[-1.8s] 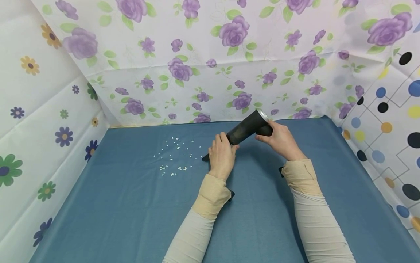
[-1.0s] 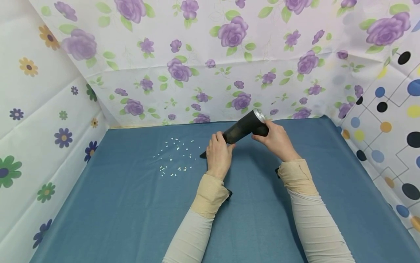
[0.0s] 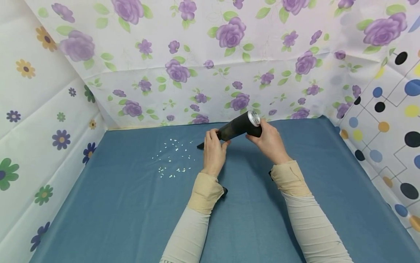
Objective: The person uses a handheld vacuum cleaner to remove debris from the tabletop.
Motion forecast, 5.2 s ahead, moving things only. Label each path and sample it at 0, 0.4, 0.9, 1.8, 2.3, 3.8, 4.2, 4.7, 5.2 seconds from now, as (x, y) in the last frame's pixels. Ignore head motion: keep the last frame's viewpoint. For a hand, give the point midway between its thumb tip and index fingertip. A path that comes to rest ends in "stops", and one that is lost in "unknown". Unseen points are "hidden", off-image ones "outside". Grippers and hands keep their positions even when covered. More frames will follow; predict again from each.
black handheld vacuum cleaner: (236, 128) (235, 127) (235, 129) (230, 132) (229, 131) (224, 128) (225, 128) (225, 128) (219, 131)
left hand: (221, 136) (222, 135) (222, 138) (216, 141) (216, 140) (212, 134) (213, 133) (213, 134) (207, 136)
right hand: (247, 130) (247, 130) (247, 132) (242, 136) (241, 135) (236, 133) (237, 132) (237, 133) (231, 136)

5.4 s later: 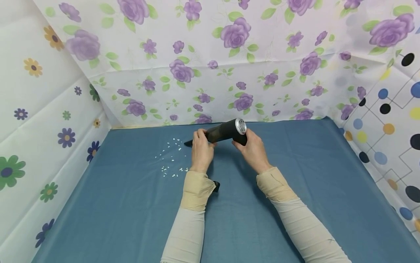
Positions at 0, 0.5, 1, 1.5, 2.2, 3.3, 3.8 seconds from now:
black handheld vacuum cleaner: (221, 131) (218, 133) (216, 133) (216, 131) (214, 130) (210, 126) (207, 125)
left hand: (209, 137) (206, 136) (204, 136) (204, 135) (203, 134) (200, 131) (197, 130)
right hand: (233, 137) (229, 138) (227, 138) (228, 136) (225, 134) (222, 131) (219, 128)

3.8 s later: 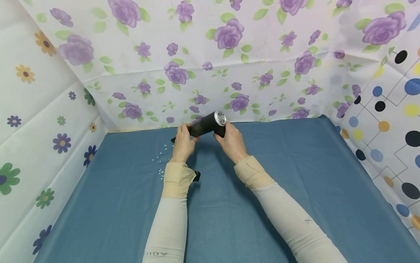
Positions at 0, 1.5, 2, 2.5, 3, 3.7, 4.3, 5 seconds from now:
black handheld vacuum cleaner: (203, 126) (211, 126) (212, 126) (214, 126) (217, 128) (222, 131) (223, 134) (219, 137)
left hand: (193, 131) (199, 134) (201, 135) (203, 136) (205, 138) (210, 141) (211, 145) (207, 147)
right hand: (215, 129) (223, 129) (225, 128) (227, 129) (230, 129) (234, 128) (233, 135) (228, 137)

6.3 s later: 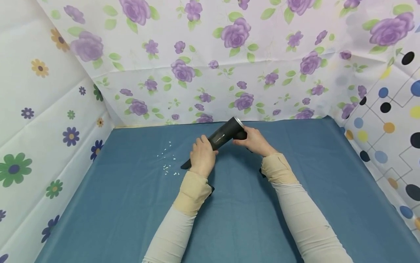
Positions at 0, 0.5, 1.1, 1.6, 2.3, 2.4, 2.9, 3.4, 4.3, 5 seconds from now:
black handheld vacuum cleaner: (222, 135) (220, 138) (217, 140) (212, 141) (208, 142) (208, 142) (209, 140) stops
left hand: (209, 146) (207, 148) (204, 150) (199, 151) (195, 152) (195, 152) (196, 150) stops
right hand: (231, 136) (228, 140) (226, 142) (222, 143) (218, 144) (218, 145) (219, 143) stops

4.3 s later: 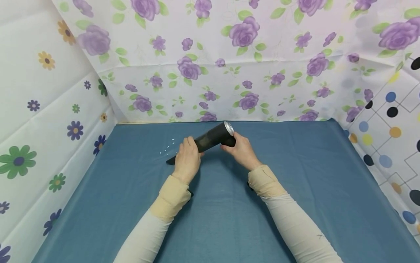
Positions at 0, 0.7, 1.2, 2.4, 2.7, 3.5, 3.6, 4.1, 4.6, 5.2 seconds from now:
black handheld vacuum cleaner: (210, 138) (212, 138) (218, 135) (215, 135) (211, 135) (201, 136) (201, 135) (202, 133) stops
left hand: (196, 147) (198, 147) (204, 143) (202, 142) (198, 142) (189, 142) (188, 142) (189, 139) (191, 140) (192, 137)
right hand: (221, 141) (223, 140) (229, 137) (227, 138) (223, 138) (213, 138) (212, 138) (213, 137) stops

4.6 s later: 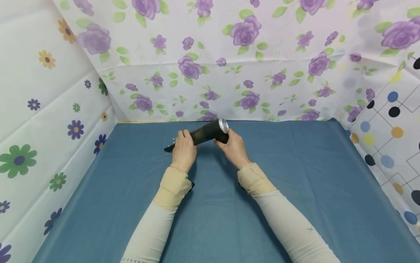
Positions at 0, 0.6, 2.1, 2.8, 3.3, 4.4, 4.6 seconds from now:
black handheld vacuum cleaner: (205, 134) (206, 131) (211, 127) (210, 128) (211, 128) (215, 126) (219, 126)
left hand: (192, 139) (193, 136) (198, 131) (197, 132) (198, 132) (202, 130) (206, 129)
right hand: (216, 137) (217, 135) (222, 133) (221, 133) (222, 133) (226, 134) (230, 137)

